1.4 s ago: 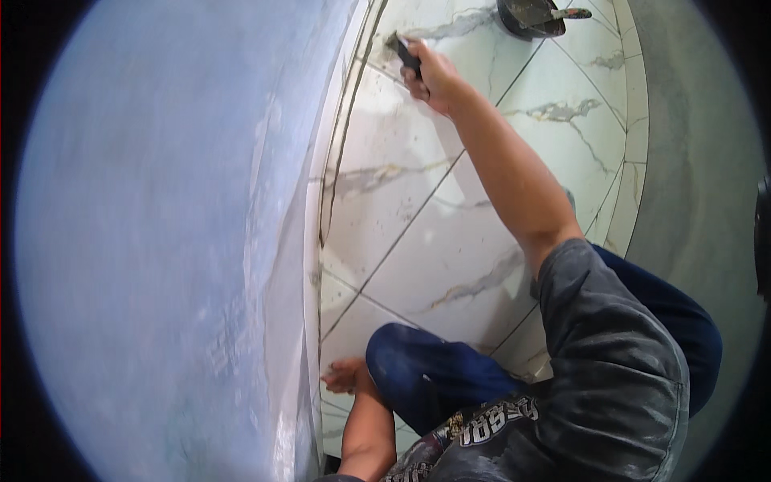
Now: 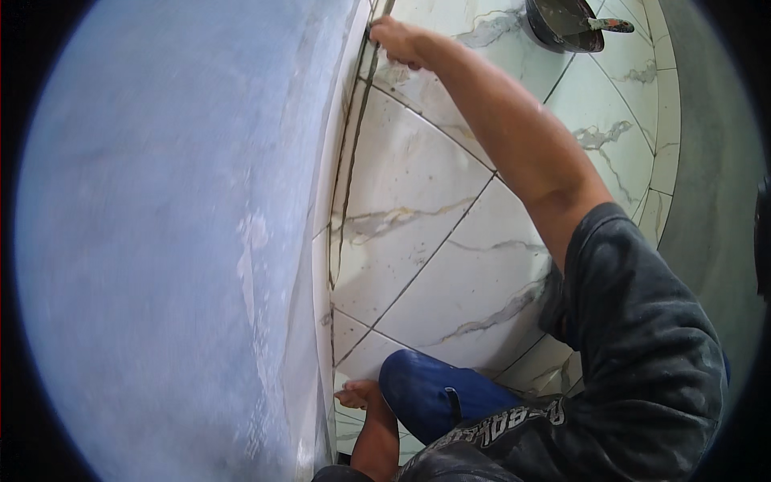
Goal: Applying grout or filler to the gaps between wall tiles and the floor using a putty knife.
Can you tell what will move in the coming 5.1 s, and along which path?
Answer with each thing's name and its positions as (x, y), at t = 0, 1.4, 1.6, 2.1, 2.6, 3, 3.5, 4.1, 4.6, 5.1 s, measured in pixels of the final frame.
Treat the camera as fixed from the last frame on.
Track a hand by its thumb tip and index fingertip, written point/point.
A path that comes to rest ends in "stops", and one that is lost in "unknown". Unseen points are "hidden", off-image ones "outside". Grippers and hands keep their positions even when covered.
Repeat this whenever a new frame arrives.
small black grout scraper: (373, 34) (404, 143) (432, 9) (394, 75) (358, 150) (333, 210) (336, 306) (444, 169) (452, 35) (421, 16)
left hand: (343, 389)/(334, 397) (345, 369)/(336, 381) (346, 381)/(338, 387) (342, 387)/(338, 395) (349, 384)/(341, 389) (347, 376)/(337, 385) (346, 371)/(335, 383) (347, 368)/(337, 380) (340, 369)/(341, 371) (376, 276)/(367, 297)
right hand: (372, 38)/(369, 43) (440, 140)/(415, 131) (436, 4)/(425, 10) outside (388, 19)/(387, 24) (343, 219)/(346, 197) (340, 318)/(341, 298) (433, 167)/(407, 149) (450, 29)/(422, 16) (412, 12)/(395, 3)

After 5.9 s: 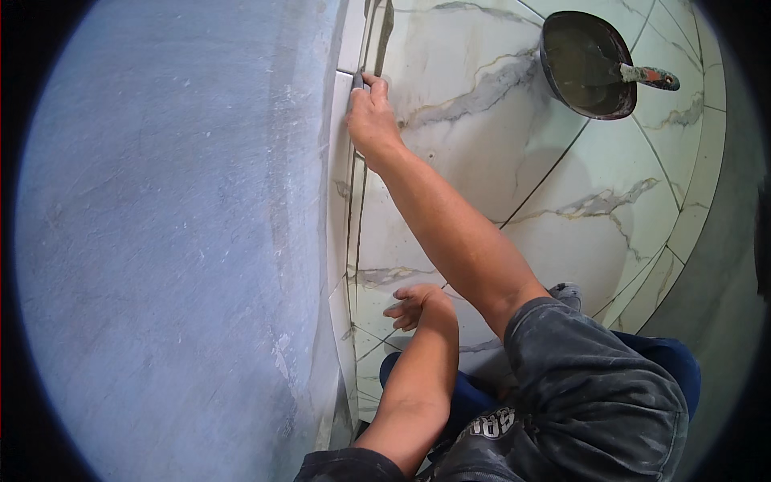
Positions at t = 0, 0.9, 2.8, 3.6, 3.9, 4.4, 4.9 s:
small black grout scraper: (357, 86) (374, 89) (397, 69) (356, 86) (362, 79) (363, 87) (375, 85)
right hand: (360, 93)/(362, 80) (379, 94)/(368, 79) (406, 67)/(378, 69) (367, 96)/(360, 81) (372, 89)/(363, 76) (376, 83)/(357, 81) (384, 80)/(360, 73)

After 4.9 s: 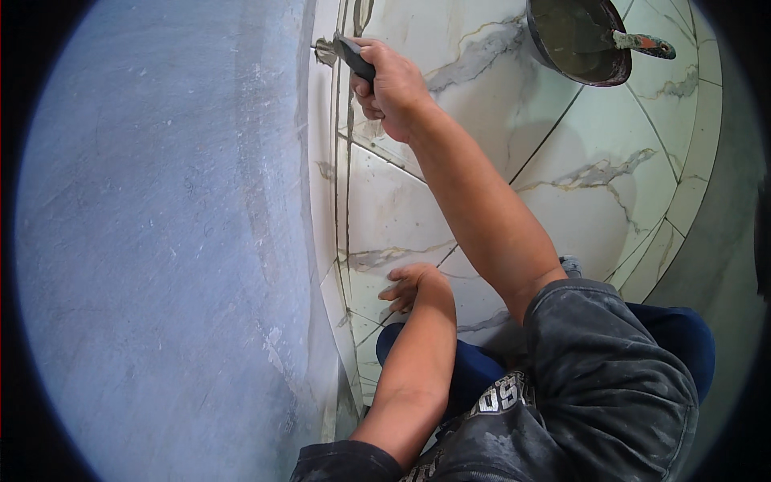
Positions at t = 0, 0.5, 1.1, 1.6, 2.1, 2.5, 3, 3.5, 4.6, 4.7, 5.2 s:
small black grout scraper: (355, 60) (328, 49) (335, 49) (344, 72) (355, 51) (344, 56) (356, 55) (343, 60) (345, 51) (335, 40) (339, 82)
right hand: (364, 54)/(339, 50) (345, 62)/(334, 47) (350, 63)/(338, 46) (357, 69)/(338, 53) (360, 55)/(354, 54) (355, 53)/(348, 58) (363, 43)/(345, 51) (348, 49)/(338, 64) (350, 64)/(342, 50) (350, 56)/(344, 42) (351, 78)/(340, 65)

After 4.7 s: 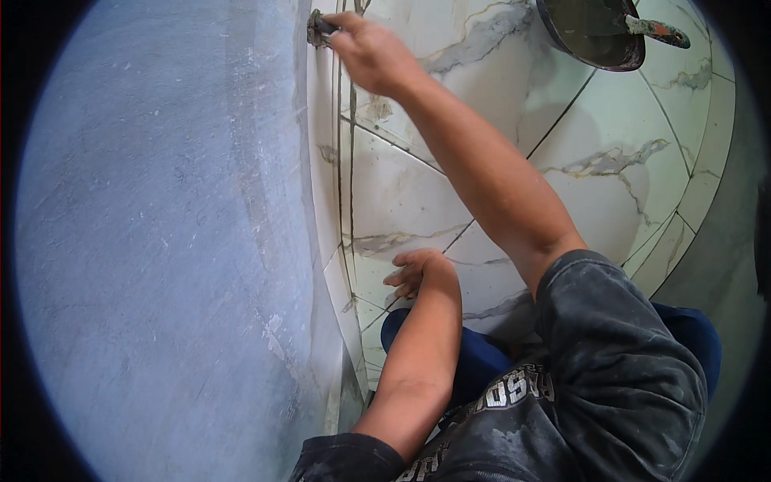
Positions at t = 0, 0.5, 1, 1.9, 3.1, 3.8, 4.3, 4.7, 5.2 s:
small black grout scraper: (326, 27) (333, 69) (341, 49) (329, 40) (331, 55) (333, 48) (348, 36) (349, 36) (345, 10)
right hand: (343, 42)/(337, 28) (345, 64)/(334, 51) (348, 45)/(338, 45) (339, 29)/(322, 45) (341, 69)/(326, 51) (337, 55)/(338, 36) (350, 34)/(336, 31) (350, 29)/(335, 43) (349, 26)/(339, 26)

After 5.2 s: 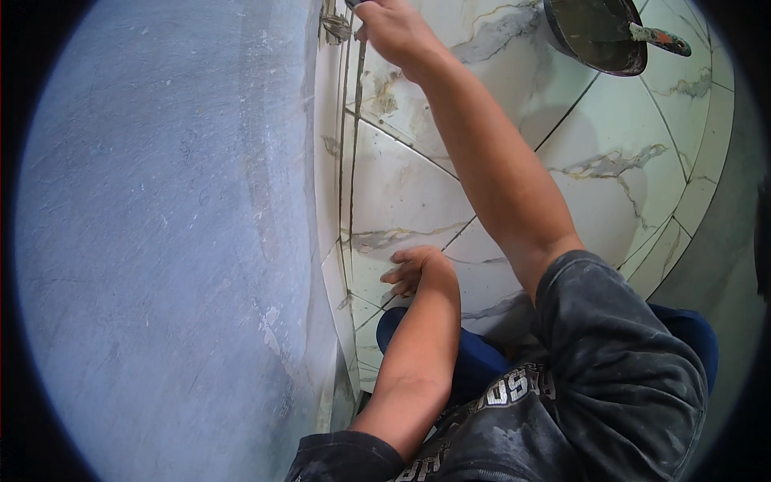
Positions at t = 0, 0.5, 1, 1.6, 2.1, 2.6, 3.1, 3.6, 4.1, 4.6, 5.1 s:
small black grout scraper: (354, 5) hidden hidden (363, 26) (393, 177) (367, 246) (342, 238) (335, 236) (339, 237) (344, 246) (337, 240)
right hand: (357, 20)/(347, 21) outside outside (373, 29)/(365, 25) (397, 172)/(373, 175) (369, 256)/(357, 232) (339, 253)/(344, 226) (338, 252)/(339, 228) (343, 252)/(342, 232) (346, 239)/(338, 239) (346, 251)/(342, 232)

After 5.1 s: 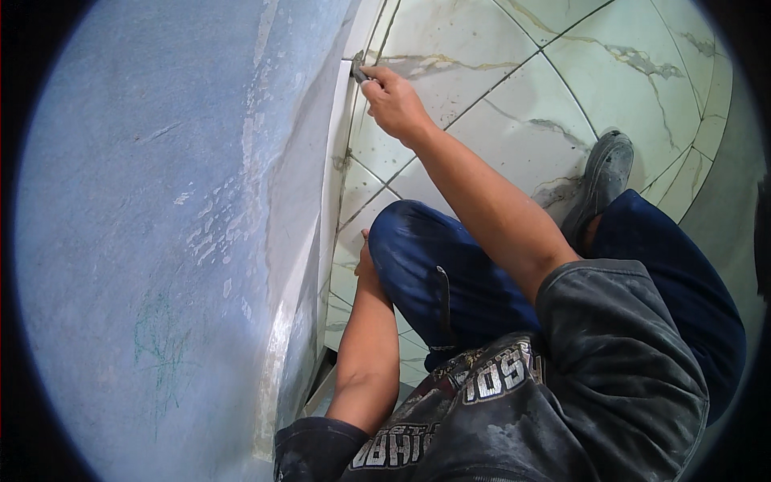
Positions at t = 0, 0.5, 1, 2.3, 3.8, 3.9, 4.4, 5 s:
right hand: (370, 83)/(367, 71) (361, 73)/(350, 76) (374, 71)/(367, 65) (370, 69)/(359, 68) (363, 67)/(355, 75) (363, 66)/(347, 71) (373, 73)/(360, 59) (357, 85)/(347, 60)

